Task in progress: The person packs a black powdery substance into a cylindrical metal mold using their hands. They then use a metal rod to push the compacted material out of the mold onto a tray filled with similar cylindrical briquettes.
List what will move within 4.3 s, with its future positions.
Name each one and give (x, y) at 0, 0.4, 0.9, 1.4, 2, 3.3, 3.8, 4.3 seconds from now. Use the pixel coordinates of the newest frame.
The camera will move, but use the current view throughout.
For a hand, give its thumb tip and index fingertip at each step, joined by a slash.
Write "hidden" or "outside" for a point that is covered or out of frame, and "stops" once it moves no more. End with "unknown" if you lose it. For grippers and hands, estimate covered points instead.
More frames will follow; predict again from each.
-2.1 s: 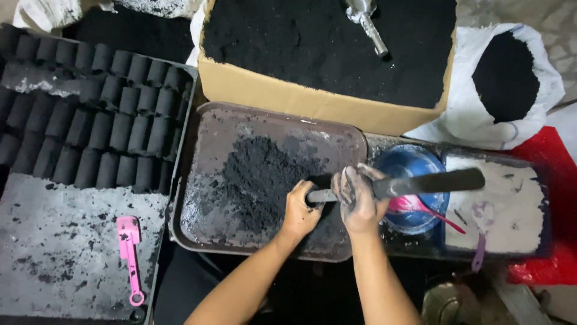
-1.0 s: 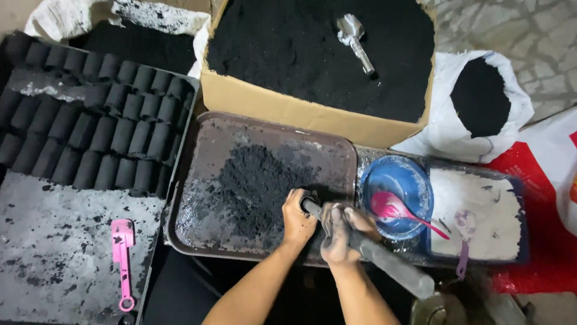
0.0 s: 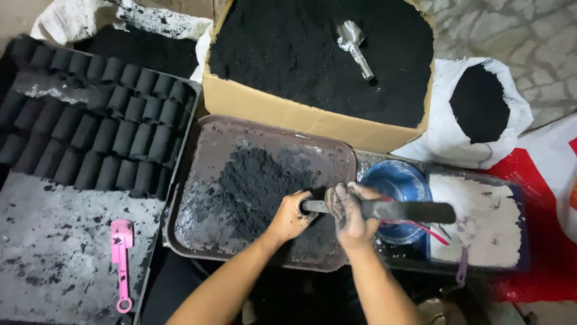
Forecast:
long gray metal rod: (368, 209) (349, 179) (362, 210) (366, 226) (371, 197) (375, 193) (361, 249) (377, 223)
right hand: (344, 191)/(356, 190) (329, 184)/(334, 182) (323, 197)/(333, 192) (349, 206)/(353, 205) (339, 184)/(346, 180) (344, 182)/(349, 180) (340, 226)/(339, 217) (337, 186)/(344, 185)

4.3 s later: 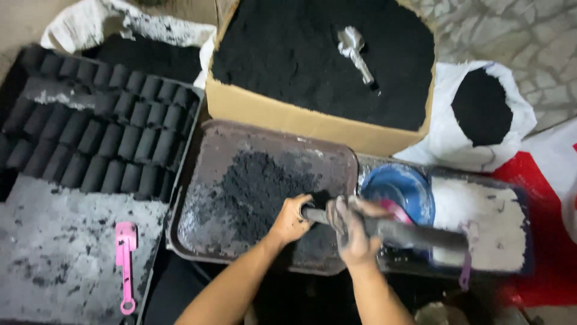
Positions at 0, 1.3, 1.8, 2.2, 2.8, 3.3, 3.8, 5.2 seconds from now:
long gray metal rod: (374, 227) (382, 226) (363, 191) (367, 202) (362, 225) (370, 260) (366, 208) (377, 195)
right hand: (333, 191)/(340, 189) (356, 205)/(361, 202) (341, 188)/(346, 181) (338, 186)/(345, 187) (333, 202)/(336, 203) (348, 223)/(354, 223) (340, 195)/(348, 191) (344, 185)/(350, 183)

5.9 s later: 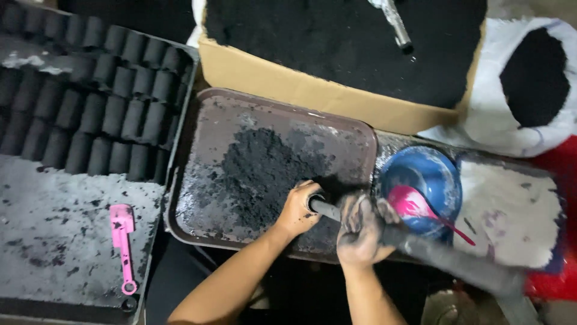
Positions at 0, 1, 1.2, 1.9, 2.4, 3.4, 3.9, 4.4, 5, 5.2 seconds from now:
long gray metal rod: (397, 238) (452, 315) (429, 303) (390, 233) (394, 223) (413, 266) (377, 211) (383, 244) (396, 210) (397, 232)
right hand: (361, 201)/(361, 210) (493, 315)/(444, 314) (458, 293)/(419, 299) (368, 200)/(360, 210) (360, 193)/(361, 191) (378, 227)/(388, 231) (337, 194)/(344, 187) (349, 213)/(357, 210) (354, 193)/(359, 190) (364, 199)/(365, 204)

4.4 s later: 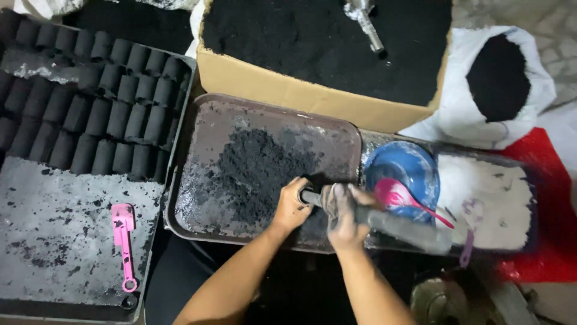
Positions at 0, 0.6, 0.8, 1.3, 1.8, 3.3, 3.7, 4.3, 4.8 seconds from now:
long gray metal rod: (364, 215) (373, 185) (376, 205) (370, 216) (360, 216) (375, 208) (363, 174) (372, 206) (363, 229)
left hand: (311, 202)/(312, 195) (316, 202)/(312, 199) (317, 201)/(312, 197) (272, 217)/(284, 192) (319, 213)/(311, 191) (319, 202)/(312, 199) (320, 204)/(313, 200) (319, 201)/(310, 196) (313, 199)/(312, 197)
right hand: (334, 192)/(340, 187) (338, 174)/(341, 170) (347, 180)/(348, 183) (351, 195)/(356, 195) (335, 193)/(343, 195) (344, 186)/(352, 181) (328, 170)/(330, 165) (344, 187)/(355, 181) (340, 196)/(343, 198)

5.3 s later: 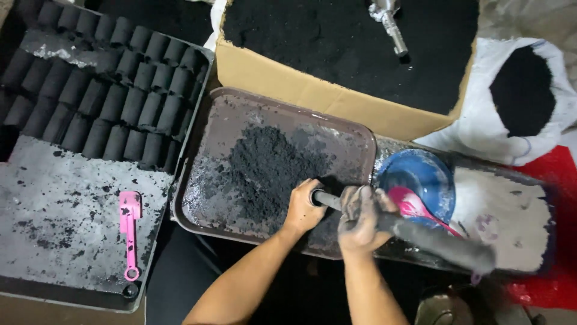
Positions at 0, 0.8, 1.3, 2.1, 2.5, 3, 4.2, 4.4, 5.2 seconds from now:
long gray metal rod: (388, 223) (396, 252) (390, 192) (374, 230) (406, 198) (397, 211) (387, 213) (389, 204) (365, 201)
right hand: (364, 205)/(369, 206) (376, 236)/(381, 237) (357, 176)/(357, 175) (344, 200)/(350, 199) (400, 196)/(381, 184) (363, 188)/(368, 195) (361, 188)/(368, 185) (359, 182)/(364, 180) (342, 183)/(347, 187)

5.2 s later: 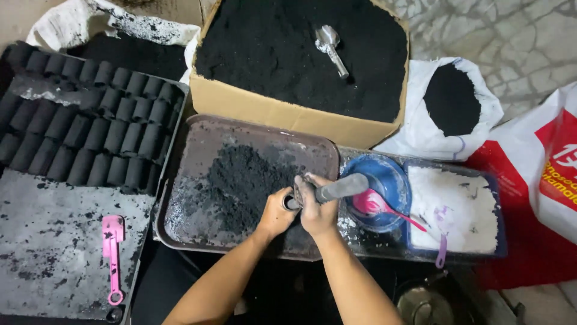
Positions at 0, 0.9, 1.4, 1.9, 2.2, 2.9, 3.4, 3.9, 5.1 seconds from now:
long gray metal rod: (323, 194) (308, 206) (392, 236) (347, 230) (317, 246) (315, 256) (306, 256) (304, 259) (318, 263)
cylindrical metal mold: (289, 202) (289, 211) (293, 199) (290, 202) (287, 204) (287, 204) (287, 204) (287, 204) (234, 197)
pink plastic spatula: (114, 256) (114, 256) (114, 256) (114, 256) (114, 256) (88, 276) (35, 312) (39, 319) (39, 319)
left hand: (298, 208)/(296, 199) (298, 205)/(295, 206) (303, 209)/(297, 194) (297, 223)/(290, 196) (209, 237)/(198, 213) (95, 281)/(93, 291) (67, 296)/(56, 311) (278, 221)/(257, 191) (225, 177)/(224, 189)
right hand: (302, 182)/(307, 184) (281, 189)/(293, 185) (359, 206)/(367, 201) (327, 209)/(336, 219) (296, 232)/(308, 240) (302, 254)/(313, 238) (298, 264)/(303, 245) (302, 271)/(305, 256) (322, 271)/(329, 261)

